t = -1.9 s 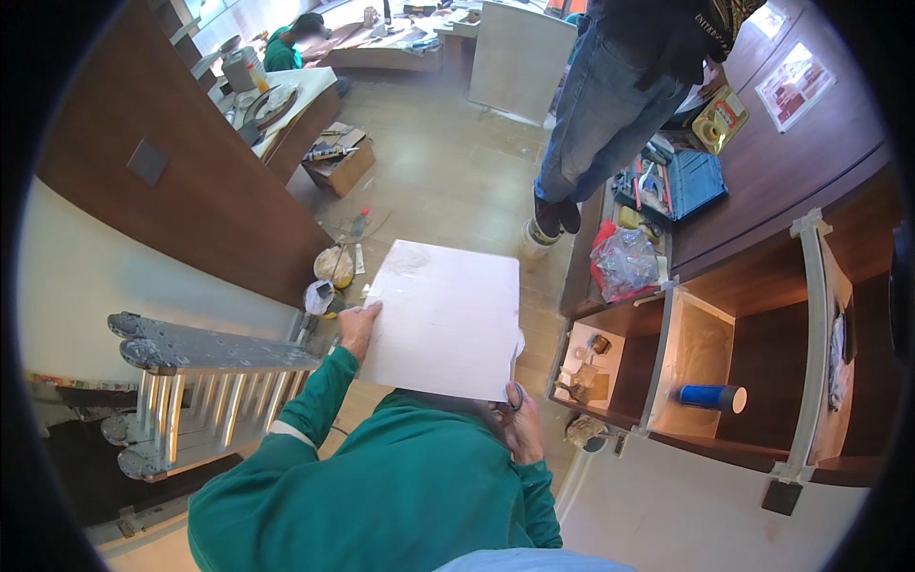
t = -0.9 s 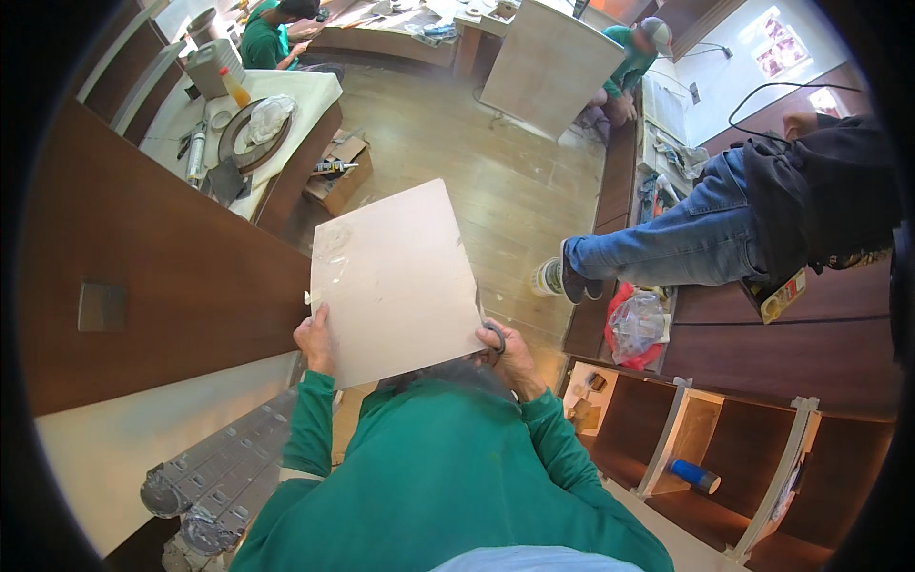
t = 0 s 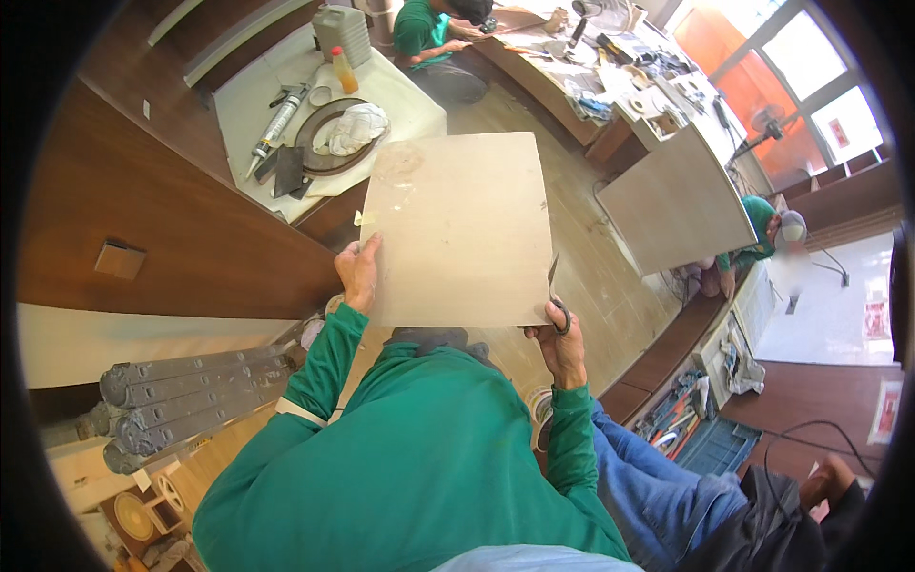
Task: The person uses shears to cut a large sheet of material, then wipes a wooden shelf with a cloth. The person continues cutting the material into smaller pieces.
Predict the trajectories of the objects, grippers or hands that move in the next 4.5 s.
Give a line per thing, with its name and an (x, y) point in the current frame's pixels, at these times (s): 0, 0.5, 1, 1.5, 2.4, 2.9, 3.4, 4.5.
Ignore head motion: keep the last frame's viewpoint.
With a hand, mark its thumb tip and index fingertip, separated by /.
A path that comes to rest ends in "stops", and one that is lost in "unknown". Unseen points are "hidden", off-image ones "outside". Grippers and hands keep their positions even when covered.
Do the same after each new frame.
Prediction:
beige wood-grain laminate sheet: (457, 232) (388, 174) (374, 152) (374, 151) (368, 152) stops
black-handled metal shears: (555, 300) (486, 189) (456, 168) (455, 162) (452, 165) (448, 170) stops
left hand: (377, 235)/(377, 240) (319, 203)/(322, 212) (403, 194)/(380, 170) (436, 183)/(436, 160) (434, 182)/(436, 162) (430, 190)/(435, 167) stops
right hand: (551, 304)/(534, 300) (484, 188)/(470, 197) (455, 164)/(449, 178) (452, 157)/(452, 172) (446, 161)/(447, 171) (444, 163)/(452, 168) stops

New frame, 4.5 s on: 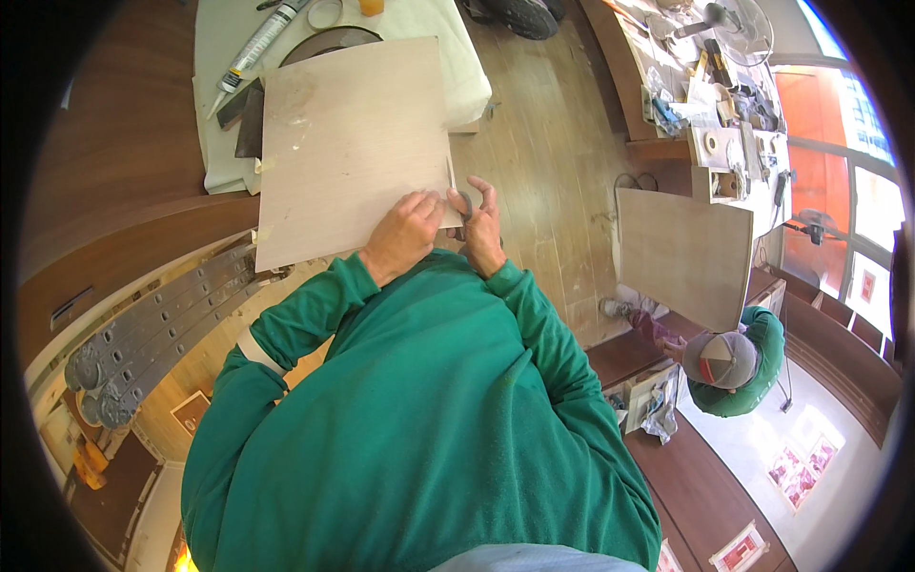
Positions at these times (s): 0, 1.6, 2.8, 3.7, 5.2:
beige wood-grain laminate sheet: (356, 150) (347, 157) (358, 145) (386, 124) (362, 128)
black-handled metal shears: (456, 193) (449, 196) (421, 177) (441, 153) (463, 173)
left hand: (422, 227)/(443, 200) (409, 237)/(430, 211) (376, 215)/(412, 192) (382, 191)/(424, 166) (424, 209)/(441, 180)
right hand: (451, 189)/(467, 180) (443, 195)/(457, 184) (415, 170)/(411, 182) (431, 150)/(427, 171) (458, 165)/(447, 179)

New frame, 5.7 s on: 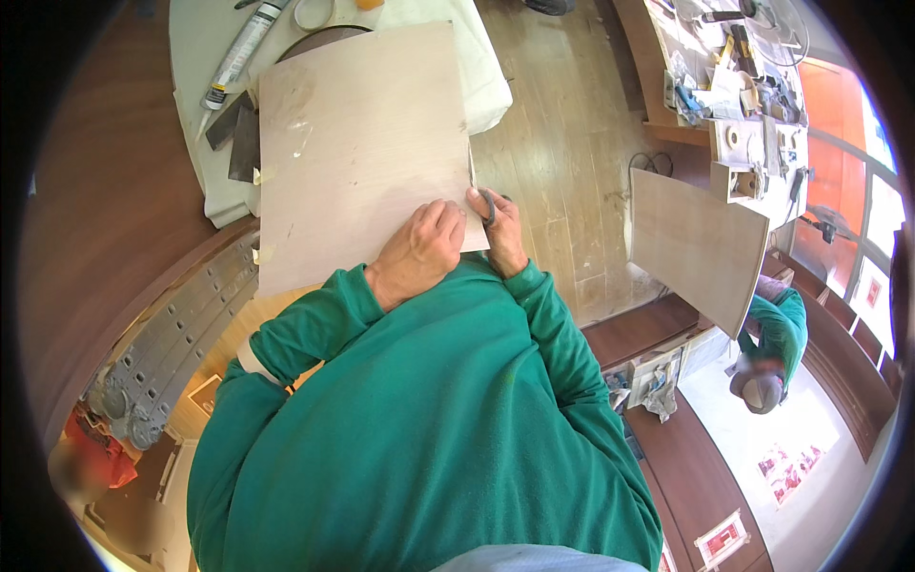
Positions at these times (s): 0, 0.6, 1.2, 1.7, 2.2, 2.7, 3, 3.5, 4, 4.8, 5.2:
beige wood-grain laminate sheet: (365, 154) (365, 158) (358, 156) (359, 159) (359, 160) (358, 158) (359, 160) (355, 160) (356, 167) (373, 252) (475, 382)
black-handled metal shears: (479, 193) (476, 190) (470, 197) (471, 194) (469, 189) (467, 193) (468, 188) (465, 190) (467, 187) (496, 240) (532, 365)
left hand: (445, 243)/(457, 213) (443, 246)/(454, 220) (438, 248)/(448, 222) (439, 251)/(442, 237) (435, 256)/(445, 230) (433, 251)/(437, 237) (428, 255)/(442, 234) (419, 252)/(438, 231) (426, 264)/(440, 238) (463, 336)/(471, 305) (485, 428)/(485, 410)
right hand: (472, 190)/(461, 196) (468, 193)/(468, 185) (462, 196)/(477, 179) (462, 192)/(479, 176) (458, 189)/(478, 172) (458, 190)/(477, 174) (456, 188)/(477, 172) (456, 189)/(470, 175) (456, 185)/(474, 175) (484, 252)/(468, 220) (514, 384)/(502, 350)

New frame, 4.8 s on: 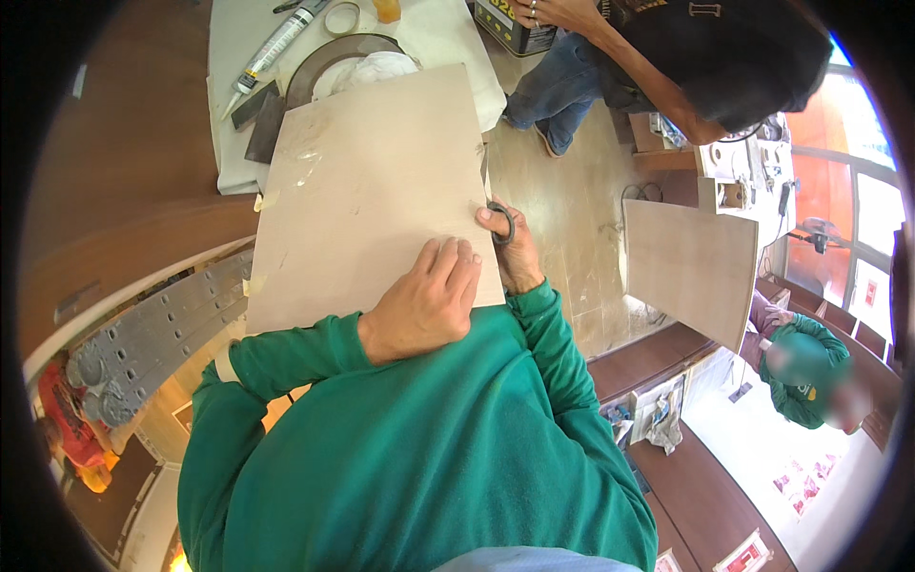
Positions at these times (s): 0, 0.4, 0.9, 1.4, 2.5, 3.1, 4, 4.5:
beige wood-grain laminate sheet: (376, 196) (471, 328) (365, 332) (340, 464) (487, 534) (500, 530) (504, 539) (502, 542)
black-handled metal shears: (492, 203) (533, 332) (511, 383) (447, 368) (525, 469) (559, 482) (563, 489) (566, 494)
left hand: (459, 292)/(467, 255) (482, 389)/(482, 341) (305, 208)/(280, 222) (236, 466)/(242, 466) outside outside outside outside
right hand: (481, 208)/(466, 189) (514, 351)/(499, 315) (490, 406)/(471, 374) (457, 390)/(435, 374) (535, 482)/(508, 473) (570, 493)/(541, 483) (575, 496)/(552, 491) (574, 500)/(559, 495)

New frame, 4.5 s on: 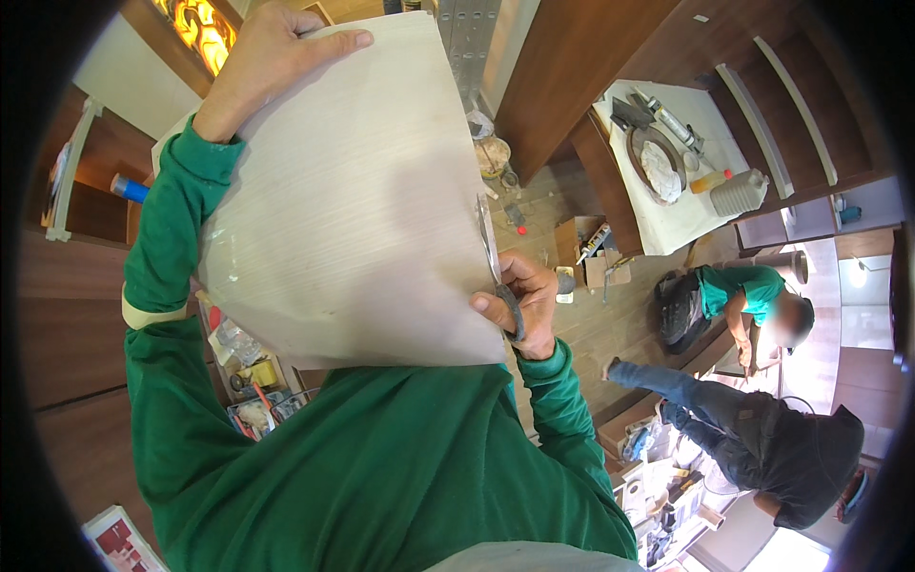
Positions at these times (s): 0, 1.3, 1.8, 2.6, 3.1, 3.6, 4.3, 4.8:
beige wood-grain laminate sheet: (350, 207) (332, 220) (338, 223) (346, 222) (347, 216) (353, 214) (361, 207) (383, 208)
black-handled metal shears: (497, 276) (479, 286) (488, 288) (490, 285) (496, 280) (504, 276) (511, 265) (503, 276)
left hand: (365, 39)/(326, 58) (354, 50)/(321, 60) (366, 56)/(330, 64) (380, 56)/(350, 56) (381, 47)/(353, 47) (394, 46)/(360, 49) (406, 42)/(375, 42) (396, 45)/(345, 58)
right hand: (467, 302)/(478, 275) (445, 312)/(453, 268) (452, 306)/(474, 240) (449, 306)/(484, 232) (453, 298)/(492, 225) (460, 293)/(501, 213) (470, 285)/(513, 197) (463, 297)/(499, 207)

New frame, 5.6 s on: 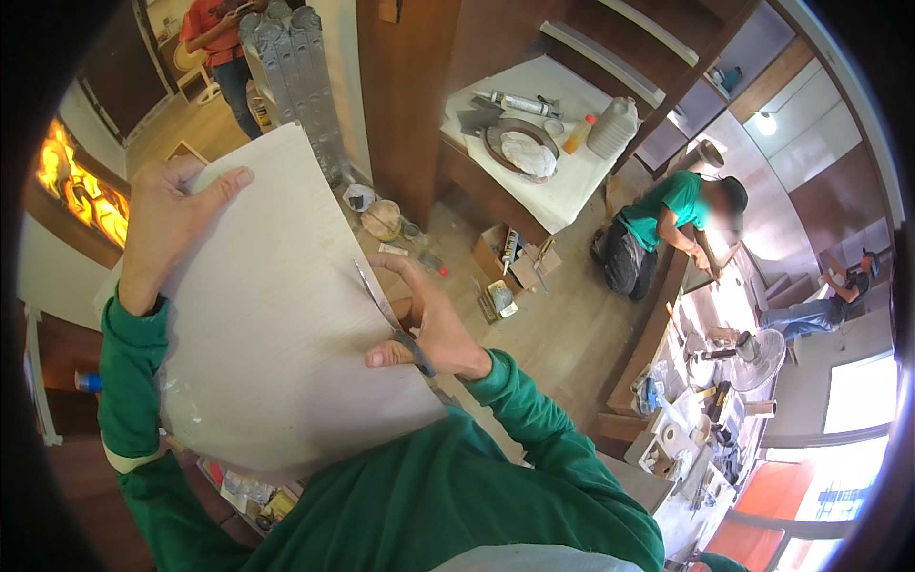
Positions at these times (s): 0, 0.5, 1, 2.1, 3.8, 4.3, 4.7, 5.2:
black-handled metal shears: (396, 327) (403, 319) (405, 328) (398, 330) (399, 314) (407, 307) stops
left hand: (237, 171)/(197, 205) (241, 173)/(216, 179) (241, 174)/(205, 196) (246, 170)/(202, 201) (253, 182)/(228, 191) (270, 178)/(243, 187) stops
right hand: (368, 363)/(375, 269) (370, 347)/(380, 266) (370, 355)/(380, 257) (368, 358)/(374, 266) (368, 345)/(380, 252) (372, 334)/(382, 248) (371, 333)/(384, 254) (370, 326)/(382, 244)

